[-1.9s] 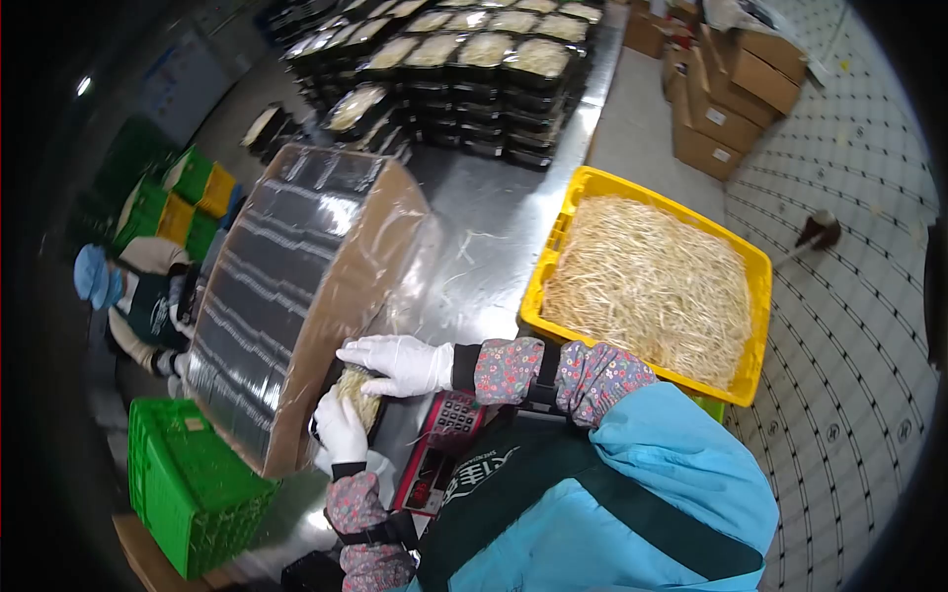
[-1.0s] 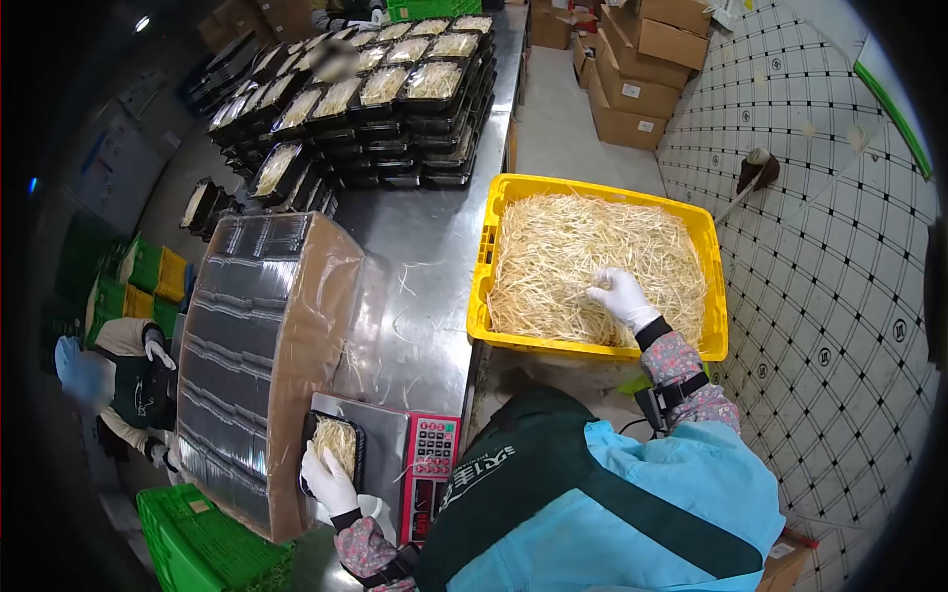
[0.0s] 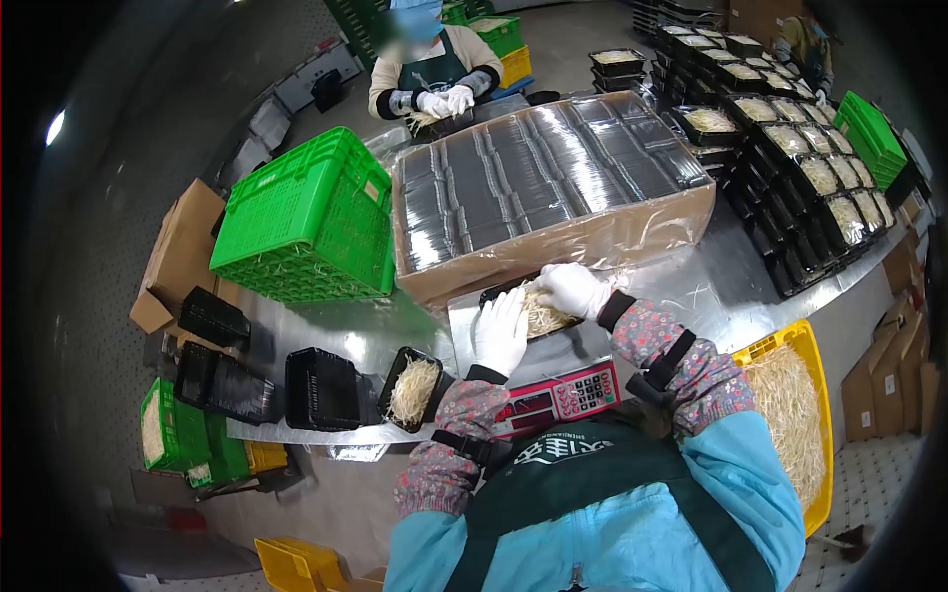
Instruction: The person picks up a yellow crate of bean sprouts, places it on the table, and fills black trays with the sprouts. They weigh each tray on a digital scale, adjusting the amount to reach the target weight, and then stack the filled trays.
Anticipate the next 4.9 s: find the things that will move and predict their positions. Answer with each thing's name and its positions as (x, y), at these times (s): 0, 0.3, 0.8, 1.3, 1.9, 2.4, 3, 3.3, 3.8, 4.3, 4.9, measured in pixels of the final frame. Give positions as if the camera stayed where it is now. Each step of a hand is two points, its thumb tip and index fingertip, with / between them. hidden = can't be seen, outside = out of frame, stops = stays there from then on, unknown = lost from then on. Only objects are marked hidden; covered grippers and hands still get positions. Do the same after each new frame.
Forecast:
small pinch of bean sprouts: (535, 284) (579, 263) (577, 255) (583, 257) (553, 265) (597, 254) hidden hidden hidden hidden hidden
left hand: (522, 316)/(517, 291) (520, 315)/(517, 292) (522, 305)/(520, 294) (481, 304)/(482, 279) (531, 318)/(518, 290) (503, 321)/(495, 286) (526, 311)/(525, 288) (510, 306)/(498, 274) (545, 308)/(540, 285) (527, 306)/(507, 271) (518, 328)/(493, 297)
right hand: (544, 299)/(539, 290) (595, 264)/(592, 259) (589, 258)/(584, 253) (599, 258)/(593, 254) (574, 263)/(567, 257) (616, 262)/(612, 253) (780, 397)/(785, 369) (709, 328)/(709, 298) (524, 308)/(540, 276) (647, 195)/(641, 185) (654, 169)/(646, 155)

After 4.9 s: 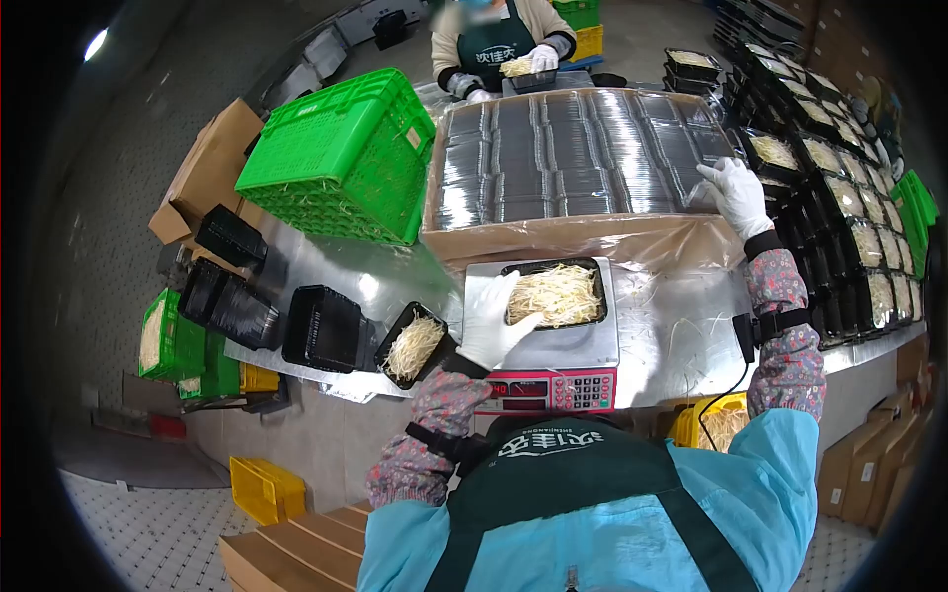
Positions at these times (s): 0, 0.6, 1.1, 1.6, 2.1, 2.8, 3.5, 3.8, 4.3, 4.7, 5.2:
black tray of bean sprouts: (552, 295) (552, 295) (551, 297) (553, 300) (545, 290) (699, 196) (786, 138) (778, 144) (787, 137) (787, 137) hidden
clear plastic lid: (696, 185) (652, 230) (552, 293) (553, 297) (545, 288) (700, 193) (786, 137) (779, 142) (787, 136) (787, 136) hidden
left hand: (531, 313)/(514, 275) (500, 301)/(494, 271) (501, 277)/(494, 274) (508, 282)/(507, 275) (500, 311)/(501, 311) (625, 225)/(607, 201) (553, 266)/(551, 257) (560, 266)/(560, 256) (483, 348)/(481, 335) (503, 405)/(503, 392) (384, 494)/(390, 485)
right hand: (709, 186)/(704, 169) (686, 231)/(678, 207) (585, 263)/(589, 255) (582, 261)/(586, 265) (589, 316)/(604, 314) (725, 180)/(739, 191) (802, 134)/(804, 151) (766, 139)/(774, 126) (783, 130)/(796, 116) (762, 133)/(761, 136) (337, 456)/(333, 425)

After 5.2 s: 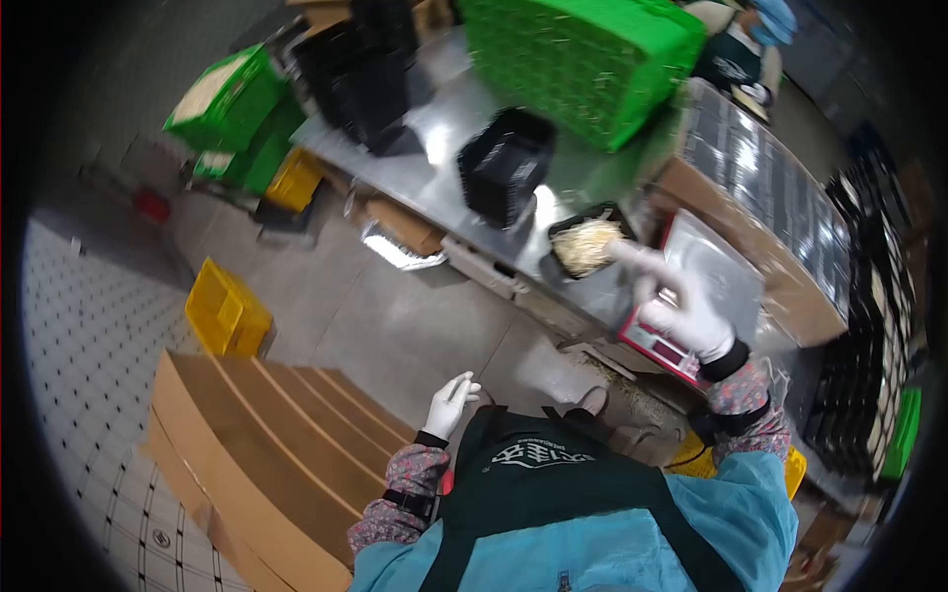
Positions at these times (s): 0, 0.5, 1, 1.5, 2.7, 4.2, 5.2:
left hand: (466, 384)/(471, 376) (452, 448)/(455, 442) (474, 451)/(476, 446) (475, 446)/(476, 441) (459, 450)/(463, 447) (395, 344)/(410, 334) (451, 414)/(447, 405)
right hand: (637, 312)/(618, 271) (479, 309)/(493, 301) (496, 257)/(524, 245) (479, 269)/(503, 256) (481, 352)/(488, 351) (420, 359)/(414, 363) (419, 397)/(419, 395)

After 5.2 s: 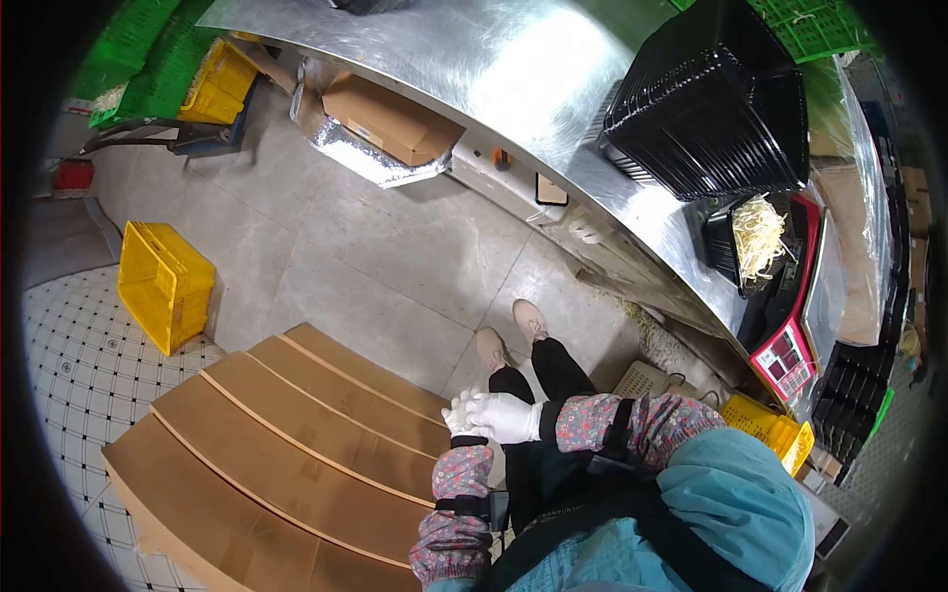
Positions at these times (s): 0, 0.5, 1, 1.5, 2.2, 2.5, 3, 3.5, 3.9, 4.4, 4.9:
black tray of bean sprouts: (751, 238) (751, 238) (751, 238) (751, 238) (775, 238) (867, 277) (864, 304) (862, 330) stops
handful of bean sprouts: hidden hidden hidden hidden hidden hidden hidden hidden (753, 541) (738, 558) (775, 576)
left hand: (486, 404)/(476, 388) (510, 421)/(494, 389) (563, 406)/(552, 375) (714, 452)/(739, 422) (769, 282)/(773, 276) (857, 323)/(865, 322) (858, 330)/(865, 328) (840, 431)/(858, 424) (767, 513)/(780, 521) (720, 527)/(730, 530) (758, 539)/(761, 540)
right hand: (473, 435)/(470, 428) (470, 474)/(472, 467) (529, 487)/(520, 472) (719, 481)/(727, 452) (831, 473)/(830, 466) (820, 477)/(823, 467) (836, 349)/(850, 334) (778, 517)/(780, 523) (706, 552)/(727, 552) (705, 553)/(726, 550) (739, 558)/(751, 555)

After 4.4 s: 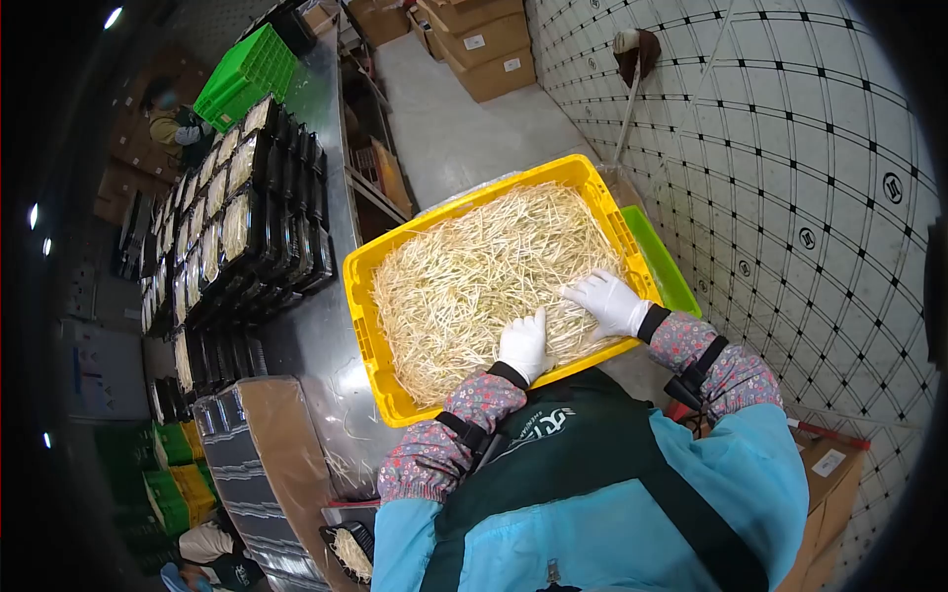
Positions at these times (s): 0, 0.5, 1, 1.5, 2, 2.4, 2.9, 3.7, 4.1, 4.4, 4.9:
handful of bean sprouts: (560, 318) (516, 289) (441, 344) (441, 344) (452, 318) (390, 322) (433, 299) (418, 270) (396, 276) (351, 289) (292, 584)
left hand: (553, 359)/(538, 309) (508, 317)/(501, 287) (475, 388)/(472, 354) (475, 367)/(438, 297) (456, 357)/(446, 329) (448, 360)/(431, 316) (458, 323)/(434, 299) (423, 354)/(401, 328) (417, 405)/(400, 389) (411, 463)/(395, 448) outside
right hand: (594, 337)/(564, 290) (556, 294)/(529, 260) (540, 368)/(507, 337) (517, 352)/(482, 285) (516, 303)/(504, 286) (463, 315)/(427, 271) (489, 298)/(474, 275) (451, 294)/(429, 247) (439, 285)/(430, 255) (391, 278)/(377, 254) (315, 538)/(286, 536)

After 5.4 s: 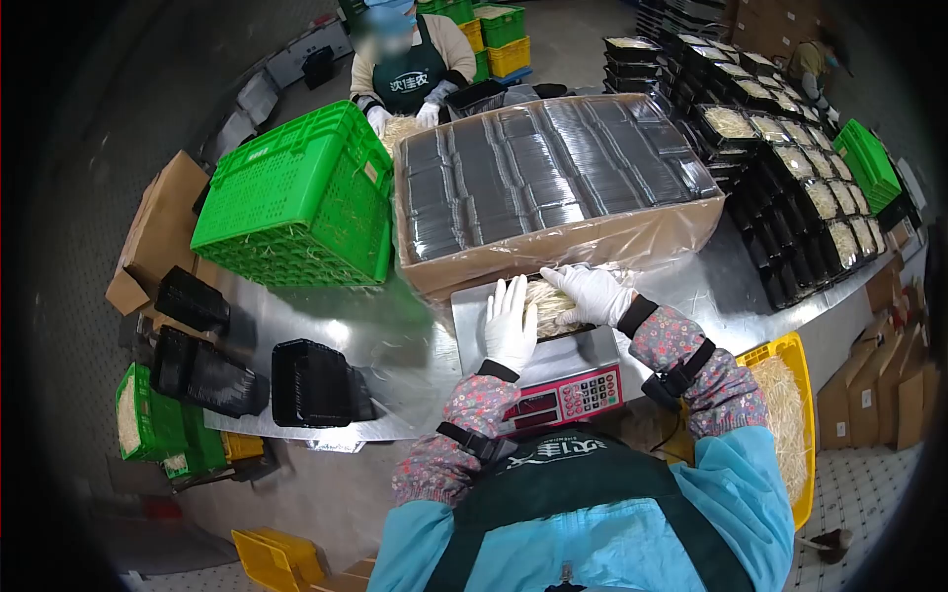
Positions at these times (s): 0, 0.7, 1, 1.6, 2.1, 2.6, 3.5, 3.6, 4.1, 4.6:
handful of bean sprouts: (560, 297) (607, 278) (646, 282) (669, 310) (669, 310) (669, 310) (591, 272) (557, 293) hidden hidden
left hand: (534, 308)/(522, 279) (533, 312)/(531, 284) (482, 313)/(479, 286) (532, 308)/(527, 287) (542, 310)/(529, 269) (572, 315)/(561, 278) (525, 304)/(501, 274) (534, 304)/(514, 271) (538, 316)/(543, 290) (575, 322)/(556, 279)
right hand: (560, 321)/(545, 271) (634, 277)/(629, 271) (673, 292)/(673, 285) (564, 318)/(548, 283) (597, 296)/(588, 251) (614, 300)/(617, 258) (603, 278)/(602, 268) (569, 294)/(569, 284) (652, 278)/(652, 272) (590, 290)/(588, 255)

